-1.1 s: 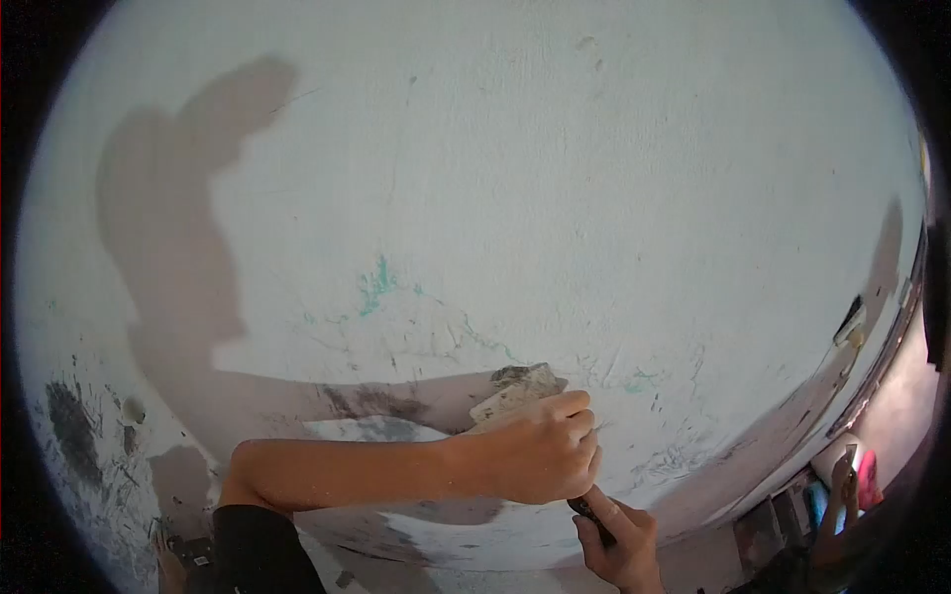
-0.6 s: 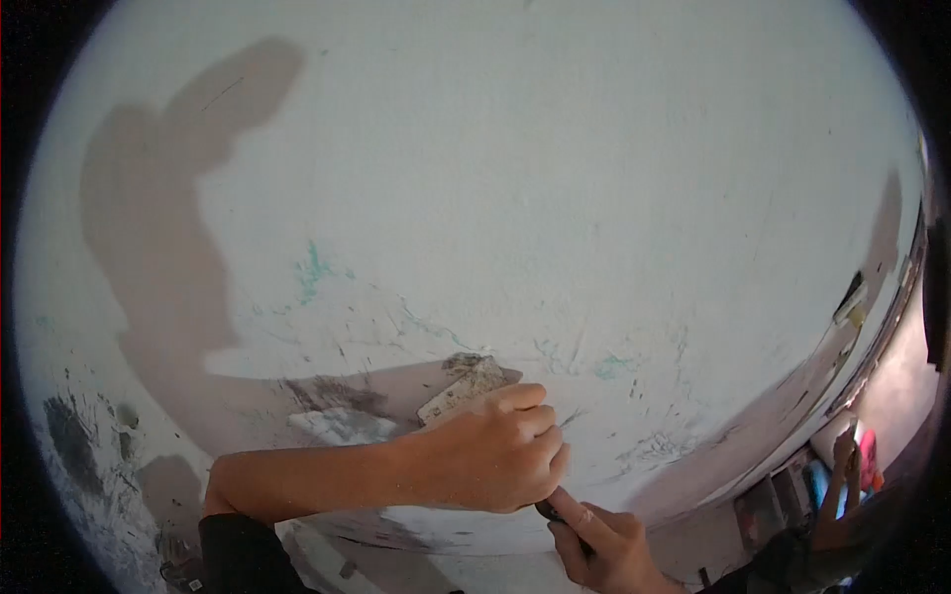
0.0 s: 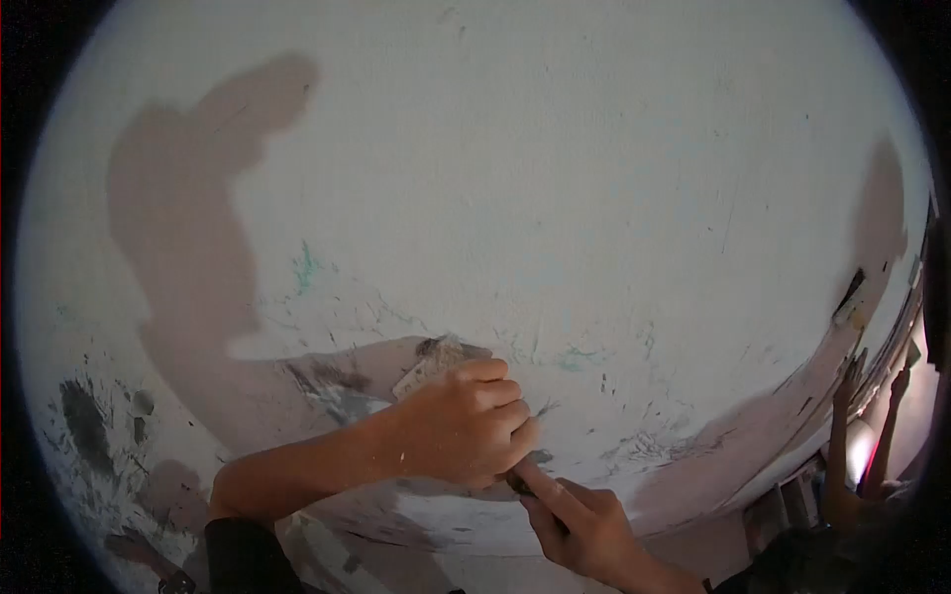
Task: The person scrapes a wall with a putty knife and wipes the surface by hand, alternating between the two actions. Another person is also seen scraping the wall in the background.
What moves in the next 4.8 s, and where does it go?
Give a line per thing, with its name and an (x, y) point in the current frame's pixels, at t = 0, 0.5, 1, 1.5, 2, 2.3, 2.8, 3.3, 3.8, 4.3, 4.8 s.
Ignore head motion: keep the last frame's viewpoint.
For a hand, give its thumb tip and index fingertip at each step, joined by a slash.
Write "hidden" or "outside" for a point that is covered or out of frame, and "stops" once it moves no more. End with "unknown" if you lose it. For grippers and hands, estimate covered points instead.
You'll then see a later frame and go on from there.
metal putty knife with dark handle: (470, 410) (464, 410) (464, 410) (460, 415) (450, 406) (448, 408) (437, 403) (442, 406) (561, 524) (620, 511) (618, 521)
left hand: (495, 450)/(488, 436) (501, 455)/(496, 439) (509, 446)/(496, 437) (503, 452)/(490, 442) (496, 452)/(482, 441) (482, 452)/(470, 440) (463, 459)/(456, 444) (465, 455)/(457, 446) (421, 445)/(436, 390) (417, 386)/(341, 264) (433, 312)/(437, 263)
right hand: (527, 506)/(519, 461) (527, 509)/(522, 459) (537, 508)/(525, 462) (526, 511)/(517, 467) (513, 513)/(504, 466) (501, 511)/(489, 467) (483, 511)/(468, 475) (483, 513)/(470, 478) (577, 572)/(579, 542) (623, 558)/(636, 526) (622, 562)/(638, 528)

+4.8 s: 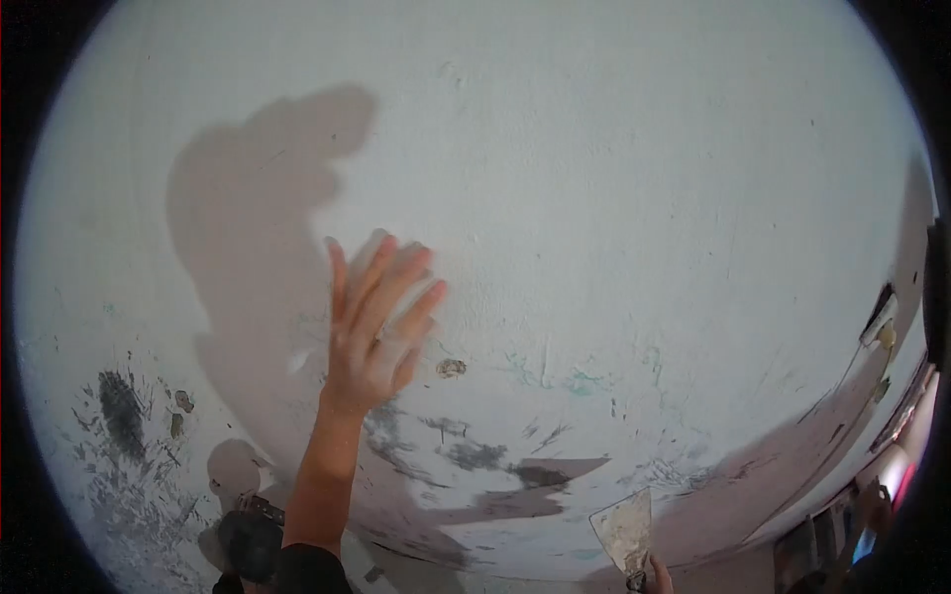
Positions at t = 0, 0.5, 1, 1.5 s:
metal putty knife with dark handle: (630, 548) (627, 555) (539, 524) (511, 447)
left hand: (448, 335)/(448, 292) (521, 456)/(548, 435) (580, 554)/(618, 540) (530, 466)/(529, 456)
right hand: (628, 589)/(649, 557) outside/(644, 562) (550, 588)/(557, 535) (499, 511)/(531, 455)

